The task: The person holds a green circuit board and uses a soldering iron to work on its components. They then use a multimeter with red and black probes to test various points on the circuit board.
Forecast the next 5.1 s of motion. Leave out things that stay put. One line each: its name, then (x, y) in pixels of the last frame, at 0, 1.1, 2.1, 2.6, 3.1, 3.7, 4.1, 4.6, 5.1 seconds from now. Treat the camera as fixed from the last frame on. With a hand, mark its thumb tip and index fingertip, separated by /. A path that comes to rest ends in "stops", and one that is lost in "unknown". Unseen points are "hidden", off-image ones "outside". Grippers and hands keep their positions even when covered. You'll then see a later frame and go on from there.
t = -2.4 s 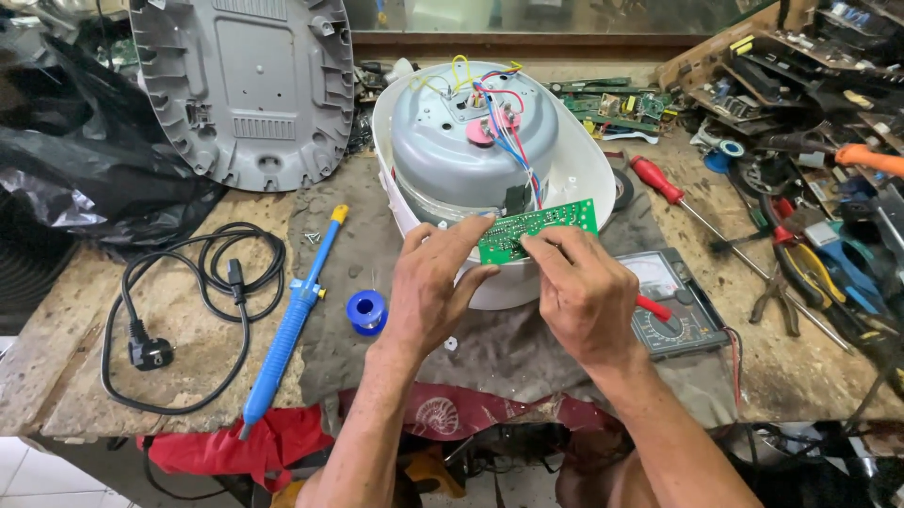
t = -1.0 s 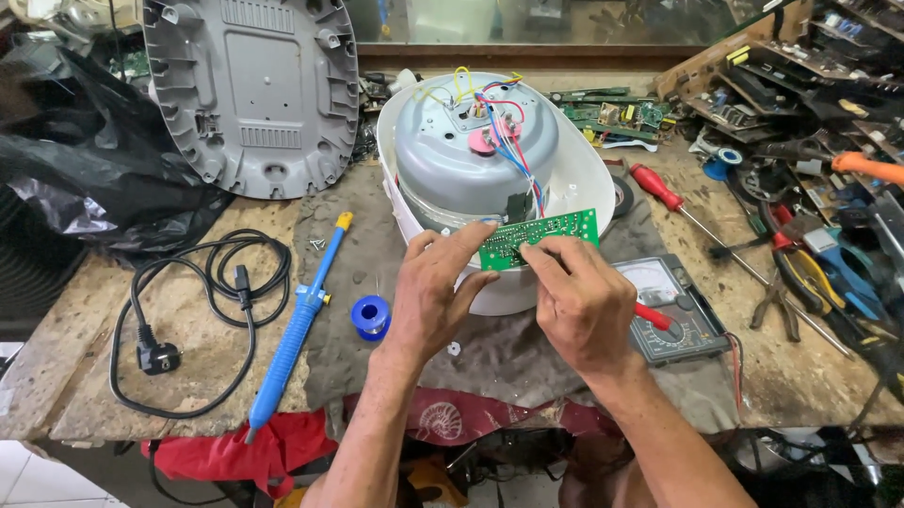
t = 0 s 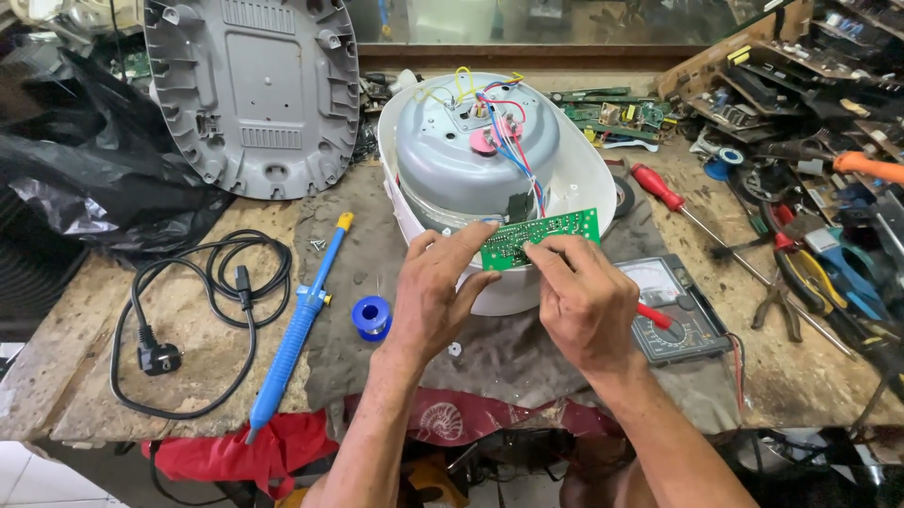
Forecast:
red utility knife: (647, 313) hidden (805, 344) stops
red multimeter probe: hidden hidden hidden hidden hidden (716, 500) (619, 296) (587, 283) (574, 291)
black multimeter probe: hidden hidden hidden hidden hidden (547, 487) (469, 287) (456, 275) (445, 275)
left hand: (505, 276)/(497, 227) (497, 270)/(491, 225) (508, 289)/(495, 230) (508, 288)/(494, 223) outside/(746, 500) (554, 431)/(556, 427) (510, 254)/(514, 233) (493, 246)/(499, 224) (487, 254)/(496, 237)
right hand: (550, 251)/(524, 253) (733, 229)/(731, 213) (788, 479)/(766, 471) unknown

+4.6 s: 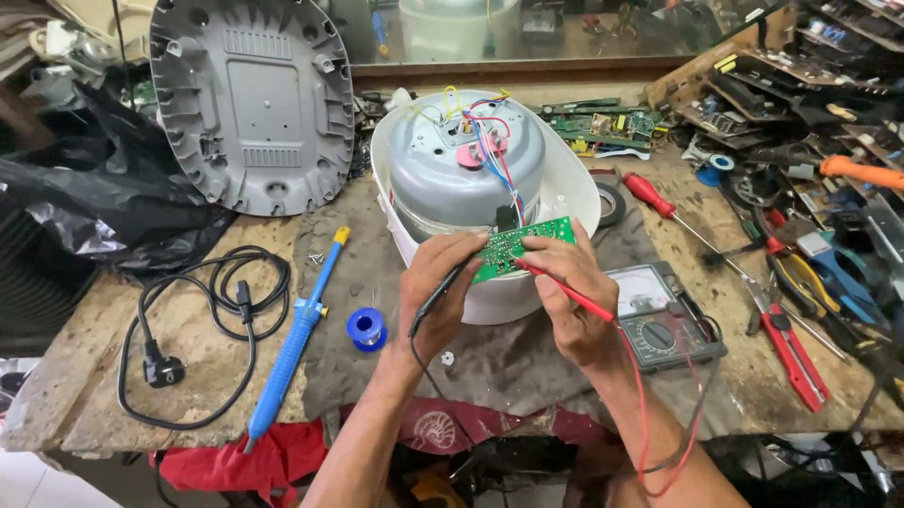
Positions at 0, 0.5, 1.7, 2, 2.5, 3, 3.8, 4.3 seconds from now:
red multimeter probe: (568, 292) (555, 300) (552, 295) stops
black multimeter probe: (444, 286) (432, 287) (419, 275) (420, 271) (419, 252) (423, 253) stops
left hand: (479, 258)/(484, 237) (472, 266)/(479, 250) (467, 267)/(469, 259) (468, 266)/(468, 257) stops
right hand: (541, 279)/(525, 257) (521, 287)/(516, 277) stops

